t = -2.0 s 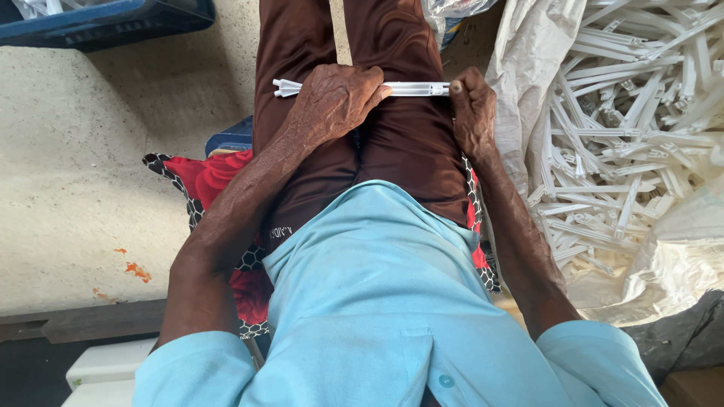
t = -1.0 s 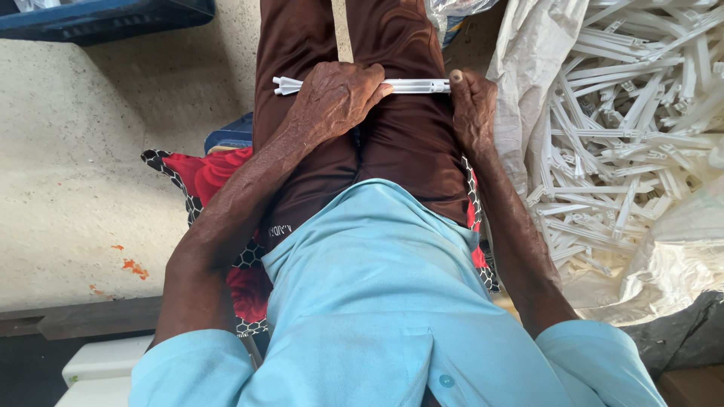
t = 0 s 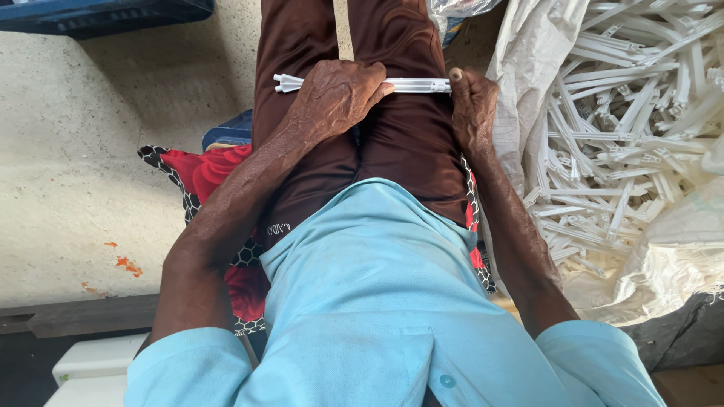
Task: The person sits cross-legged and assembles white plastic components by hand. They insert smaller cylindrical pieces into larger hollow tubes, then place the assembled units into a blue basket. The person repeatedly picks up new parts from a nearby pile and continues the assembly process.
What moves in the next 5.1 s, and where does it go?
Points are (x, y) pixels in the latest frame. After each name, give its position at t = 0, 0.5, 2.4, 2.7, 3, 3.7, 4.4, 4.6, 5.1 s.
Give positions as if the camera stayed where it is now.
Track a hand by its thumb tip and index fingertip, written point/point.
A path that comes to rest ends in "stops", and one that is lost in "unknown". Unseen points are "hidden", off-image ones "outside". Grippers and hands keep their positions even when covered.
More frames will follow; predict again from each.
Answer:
bundle of white plastic tubes: hidden hidden hidden hidden hidden hidden (590, 76) (455, 74) (356, 107)
right hand: (455, 68)/(458, 98) (458, 66)/(463, 95) (563, 105)/(553, 122) (609, 120)/(612, 125) (574, 101)/(594, 83) (544, 118)/(556, 111) (586, 82)/(573, 63) (439, 76)/(434, 54) (357, 124)/(344, 113)

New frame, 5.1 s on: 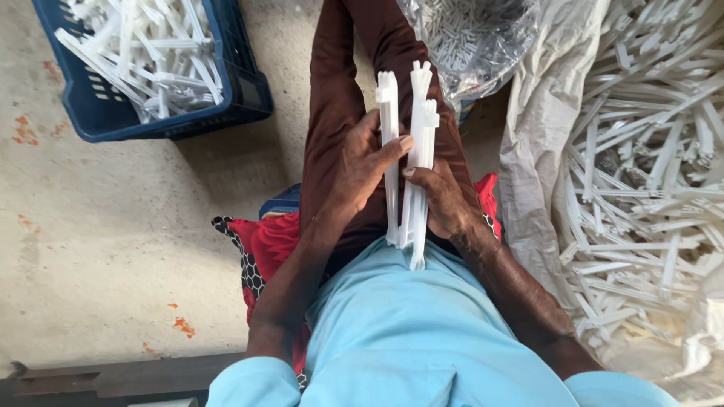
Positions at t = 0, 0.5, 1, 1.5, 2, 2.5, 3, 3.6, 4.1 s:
bundle of white plastic tubes: (409, 161) (342, 135) (420, 196) (422, 172) (456, 135) (361, 156) (351, 159) (356, 155) (359, 178)
handful of small white plastic pins: hidden hidden hidden hidden hidden hidden hidden (463, 75) (482, 60)
left hand: (411, 140)/(406, 125) (333, 108)/(326, 92) (417, 229)/(426, 217) (391, 136)/(388, 127) (427, 164)/(433, 137) (368, 164)/(364, 150) (365, 162)/(347, 158) (374, 161)/(352, 153) (364, 189)/(358, 166)
right hand: (410, 174)/(398, 167) (451, 167)/(435, 150) (441, 140)/(432, 126) (441, 141)/(424, 132) (449, 141)/(439, 90) (508, 86)/(498, 96) (465, 67)/(471, 69) (452, 77)/(450, 69) (494, 47)/(479, 49)

